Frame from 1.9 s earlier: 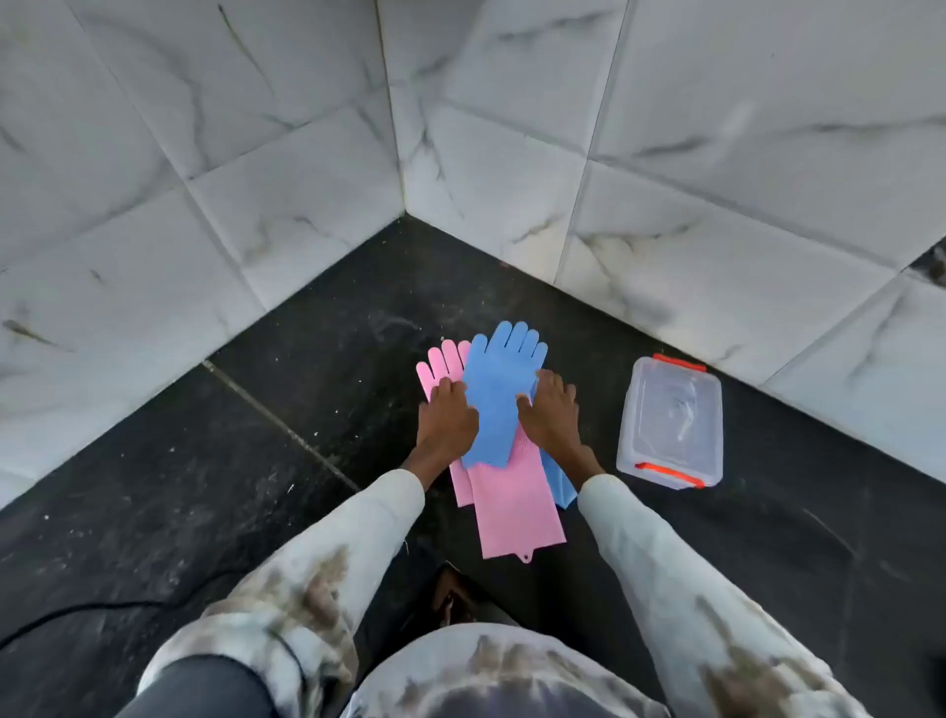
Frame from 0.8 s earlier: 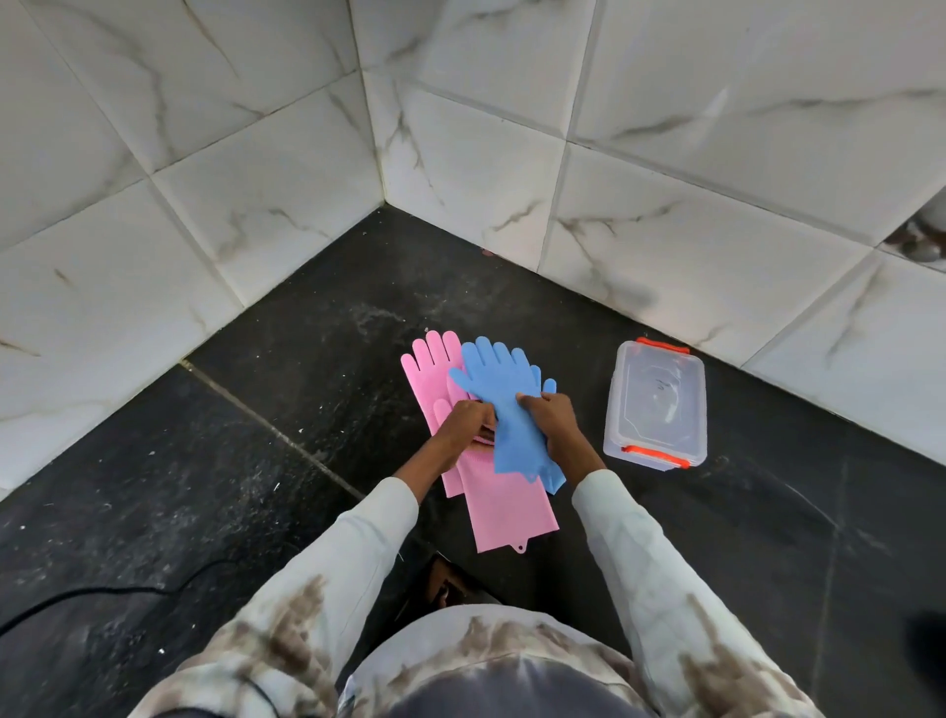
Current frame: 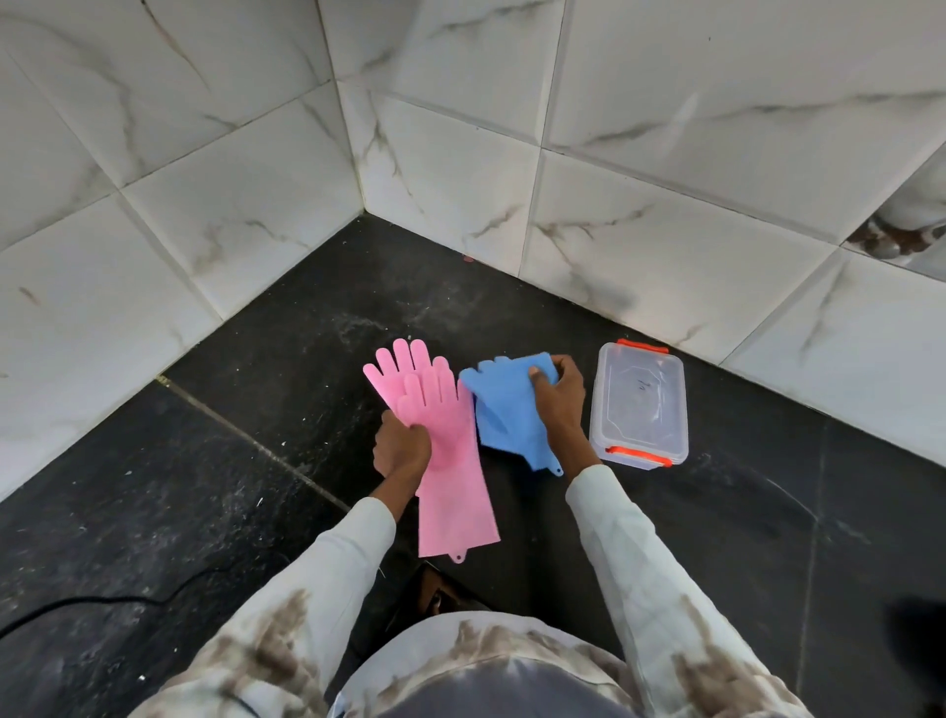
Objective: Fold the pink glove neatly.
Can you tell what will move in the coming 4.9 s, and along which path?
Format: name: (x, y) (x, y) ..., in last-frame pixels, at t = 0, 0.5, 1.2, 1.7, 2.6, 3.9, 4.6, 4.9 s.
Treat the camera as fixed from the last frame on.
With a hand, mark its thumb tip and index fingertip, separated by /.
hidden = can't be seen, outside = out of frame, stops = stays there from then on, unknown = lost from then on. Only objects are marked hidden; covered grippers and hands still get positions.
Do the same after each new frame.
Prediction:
pink rubber glove: (451, 459) (449, 456) (438, 455) (443, 430) (422, 429) (431, 457) (433, 461) (417, 463)
pink rubber glove: (402, 379) (395, 376) (391, 390) (406, 386) (358, 471) (358, 481) (356, 485) (352, 485)
blue rubber glove: (510, 397) (530, 344) (540, 347) stops
blue rubber glove: (532, 444) (542, 393) (552, 385) stops
left hand: (411, 426)/(402, 422) (417, 421)/(403, 413) (400, 423)/(392, 413) (407, 414)/(391, 417) (322, 466)/(320, 463) (324, 462)/(322, 470) (317, 465)/(310, 454) (308, 465)/(315, 450)
right hand: (536, 365)/(547, 359) (532, 378)/(551, 348) (470, 421)/(477, 424) (479, 387)/(480, 394) (465, 374)/(464, 361) (479, 439)/(486, 440) (480, 435)/(484, 429) (453, 425)/(461, 417)

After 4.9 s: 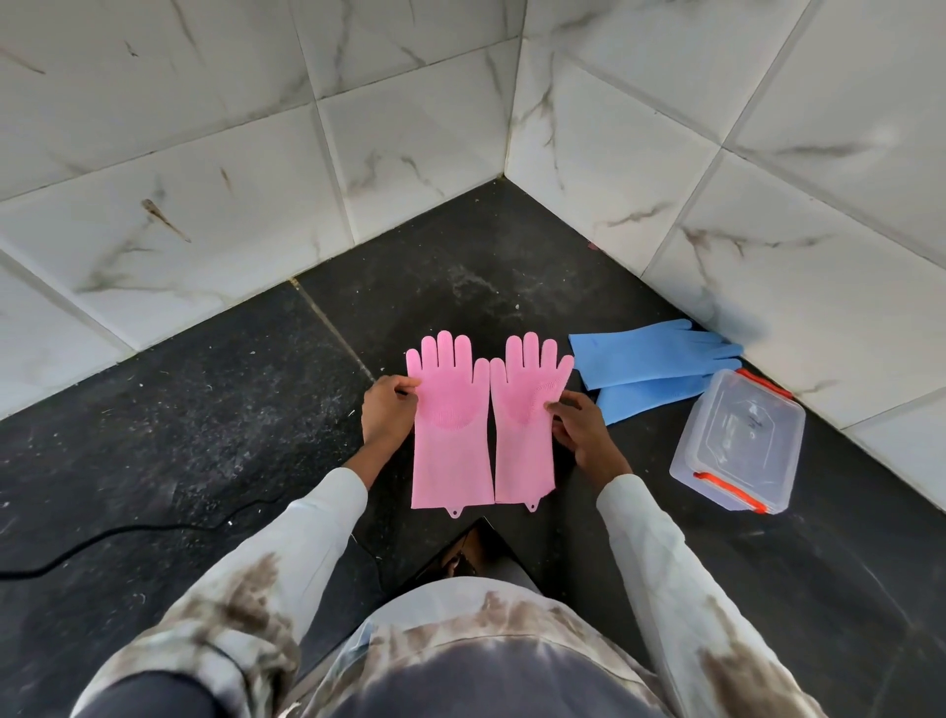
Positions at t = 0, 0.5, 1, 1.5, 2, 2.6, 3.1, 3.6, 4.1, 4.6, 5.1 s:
pink rubber glove: (525, 420) (448, 421) (447, 418) (451, 418) (449, 420) (454, 420) (459, 415) (454, 408) (539, 404) (562, 405) (549, 405)
pink rubber glove: (451, 422) (417, 424) hidden hidden hidden hidden hidden hidden hidden hidden hidden
left hand: (406, 394)/(414, 383) (410, 380)/(412, 407) (410, 395)/(410, 402) (416, 390)/(412, 398) (416, 395)/(409, 393) (432, 387)/(424, 418) (449, 446)/(464, 400) (442, 434)/(438, 429) (531, 425)/(529, 429) (551, 414)/(542, 418) (534, 390)/(514, 373)
right hand: (546, 401)/(553, 396) (428, 411)/(434, 396) (479, 414)/(486, 417) (486, 413)/(494, 419) (489, 419)/(494, 421) (487, 423)/(486, 419) (491, 427)/(487, 426) (500, 434)/(485, 427) (555, 429)/(559, 423) (580, 432)/(578, 449) (576, 408)/(578, 401)

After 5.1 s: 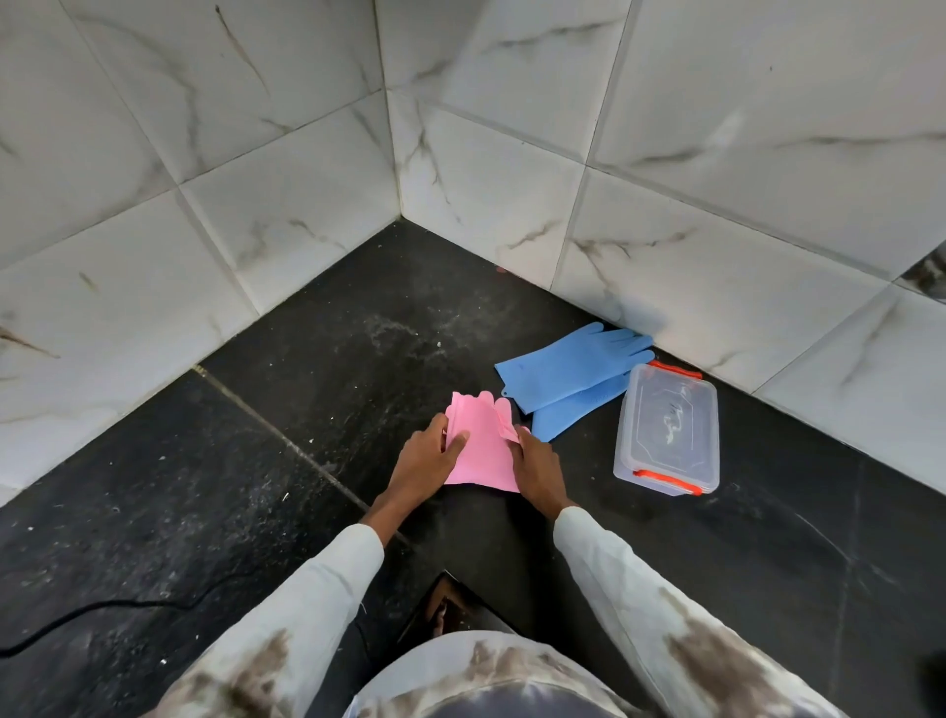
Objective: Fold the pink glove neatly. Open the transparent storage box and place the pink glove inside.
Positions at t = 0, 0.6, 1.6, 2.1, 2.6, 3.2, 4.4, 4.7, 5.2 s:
pink rubber glove: (482, 441) (479, 433) (479, 417) (479, 410) (480, 416) (495, 452) stops
transparent storage box with red latches: (667, 431) (667, 431) (667, 431) (667, 431) (667, 431) (669, 431) (624, 468) (591, 475) (595, 468)
transparent box lid: (673, 426) (673, 426) (673, 426) (673, 426) (673, 426) (675, 427) (628, 460) (594, 465) (599, 458)
left hand: (465, 429)/(444, 415) (453, 425)/(439, 423) (493, 451)/(487, 405) (495, 445)/(486, 402) (494, 453)/(488, 405) (647, 438)/(628, 416) (585, 430)/(584, 430) (573, 421)/(569, 413) (564, 416)/(557, 416)
right hand: (510, 436)/(513, 427) (507, 414)/(519, 424) (490, 430)/(495, 400) (487, 437)/(502, 404) (486, 433)/(496, 404) (669, 431)/(678, 408) (714, 454)/(742, 449) (678, 446)/(672, 459) (688, 473)/(668, 484)

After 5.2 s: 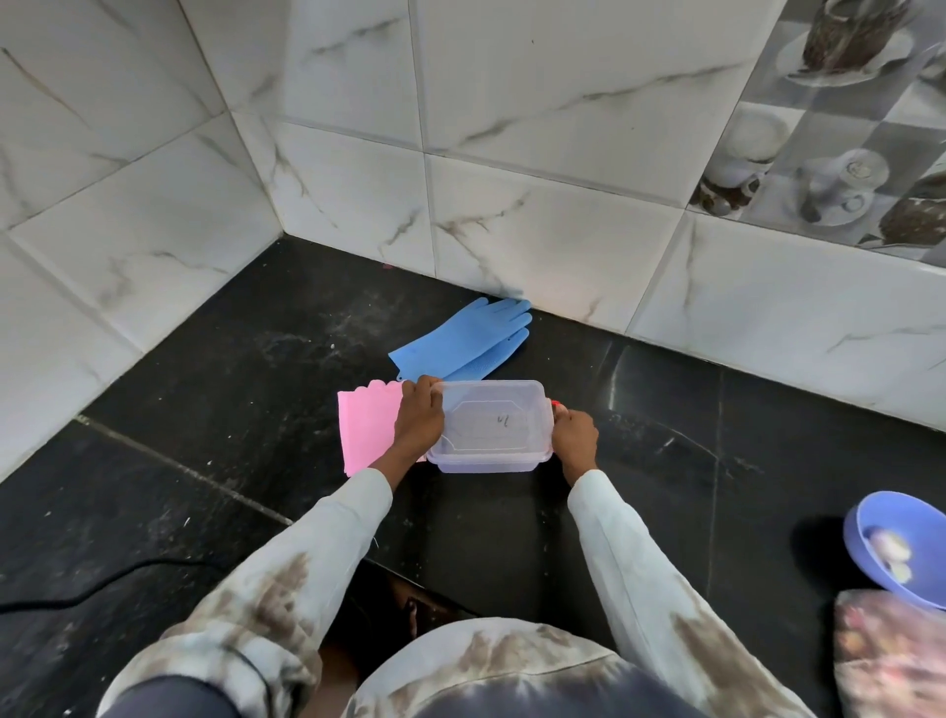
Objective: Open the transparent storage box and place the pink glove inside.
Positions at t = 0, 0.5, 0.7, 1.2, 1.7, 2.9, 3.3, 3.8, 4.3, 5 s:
pink rubber glove: (370, 423) (370, 423) (370, 423) (370, 423) (370, 423) (370, 423) (373, 424) (365, 419) (352, 393) (456, 375)
transparent box lid: (492, 417) (485, 419) (495, 419) (505, 405) (495, 389) (557, 400) stops
left hand: (439, 382)/(438, 384) (454, 378)/(419, 384) (459, 373)/(433, 375) (460, 367)/(461, 389) (455, 373)/(457, 380) (440, 386)/(428, 382) (351, 420)/(317, 407) (359, 415)/(343, 425) (349, 379)/(347, 378) (442, 355)/(441, 360)
right hand: (559, 410)/(547, 425) (461, 462)/(472, 379) (474, 466)/(496, 379) (458, 453)/(508, 381) (452, 414)/(496, 373) (553, 394)/(564, 370) (398, 405)/(394, 381) (385, 449)/(398, 412) (372, 407)/(386, 388) (480, 353)/(494, 355)

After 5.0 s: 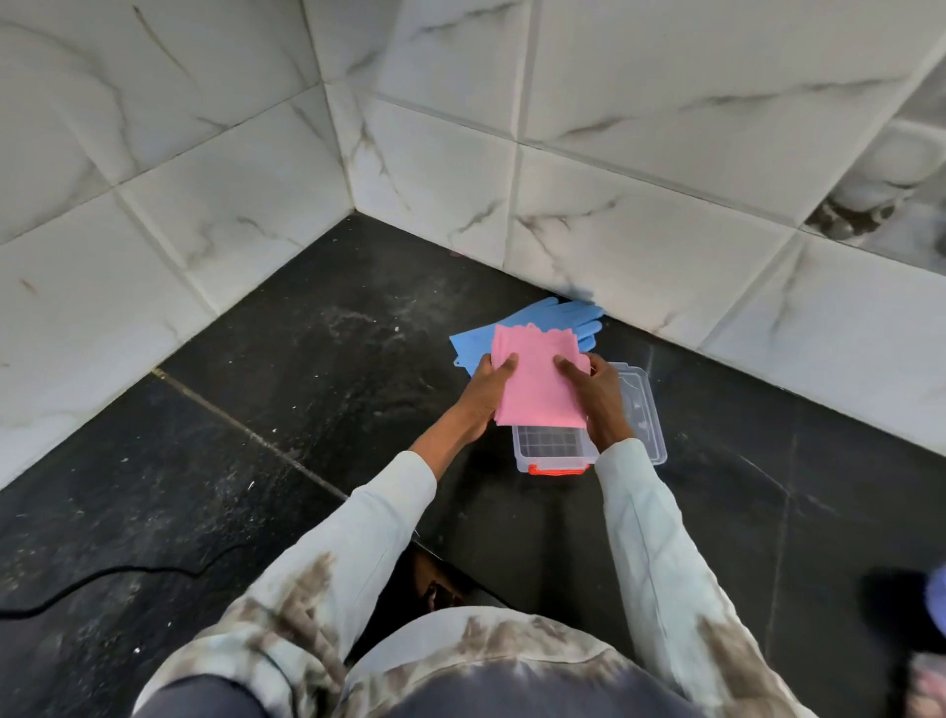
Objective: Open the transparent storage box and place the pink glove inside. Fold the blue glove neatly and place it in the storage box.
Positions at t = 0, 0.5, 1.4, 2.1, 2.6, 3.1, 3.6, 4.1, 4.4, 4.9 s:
pink rubber glove: (538, 378) (556, 395) (544, 413) (552, 405) (533, 420) (558, 423) stops
blue rubber glove: (517, 326) (517, 326) (517, 326) (517, 326) (517, 326) (518, 330) (450, 325) (415, 402) (414, 398) (372, 425)
left hand: (519, 354)/(513, 358) (542, 378)/(520, 378) (549, 410)/(541, 386) (555, 434)/(554, 389) (500, 368)/(500, 344) (483, 364)/(478, 351) (413, 324)/(432, 318) (381, 427)/(375, 440) (406, 399)/(395, 385) (335, 407)/(337, 428)
right hand: (557, 356)/(568, 359) (586, 377)/(593, 372) (555, 392)/(581, 372) (545, 427)/(558, 394) (547, 382)/(560, 369) (510, 367)/(500, 367) (478, 335)/(455, 353) (452, 386)/(432, 393) (426, 418)/(435, 399) (395, 440)/(393, 420)

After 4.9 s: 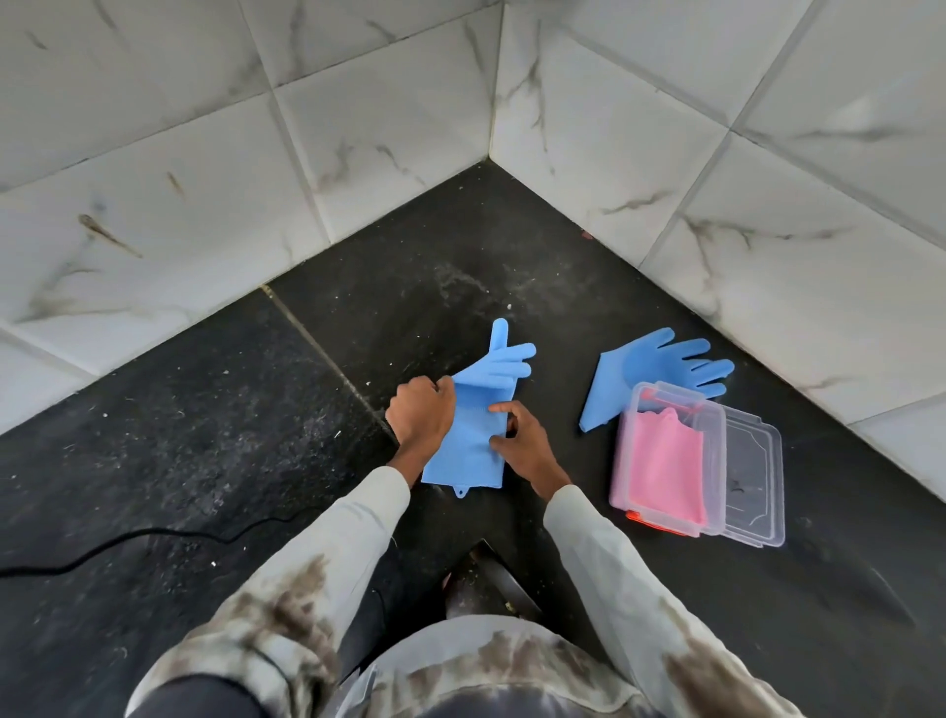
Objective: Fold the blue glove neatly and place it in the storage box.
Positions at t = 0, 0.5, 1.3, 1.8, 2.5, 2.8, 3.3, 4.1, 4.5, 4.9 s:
blue rubber glove: (645, 370) (645, 370) (642, 372) (585, 378) (538, 431) (540, 425) (542, 419) (545, 416) (551, 413) (540, 406)
left hand: (441, 383)/(436, 403) (446, 363)/(443, 373) (616, 400)/(603, 379) (591, 374)/(579, 388) (524, 359)/(536, 379) (545, 389)/(529, 345) (454, 381)/(439, 359) (436, 388)/(427, 369) (437, 385)/(428, 365) (437, 392)/(435, 373)
right hand: (492, 435)/(493, 411) (493, 447)/(498, 388) (612, 409)/(614, 408) (604, 357)/(575, 367) (573, 452)/(565, 444) (577, 404)/(571, 403) (583, 419)/(580, 410) (580, 413)/(583, 411) (591, 406)/(591, 404) (560, 385)/(566, 381)

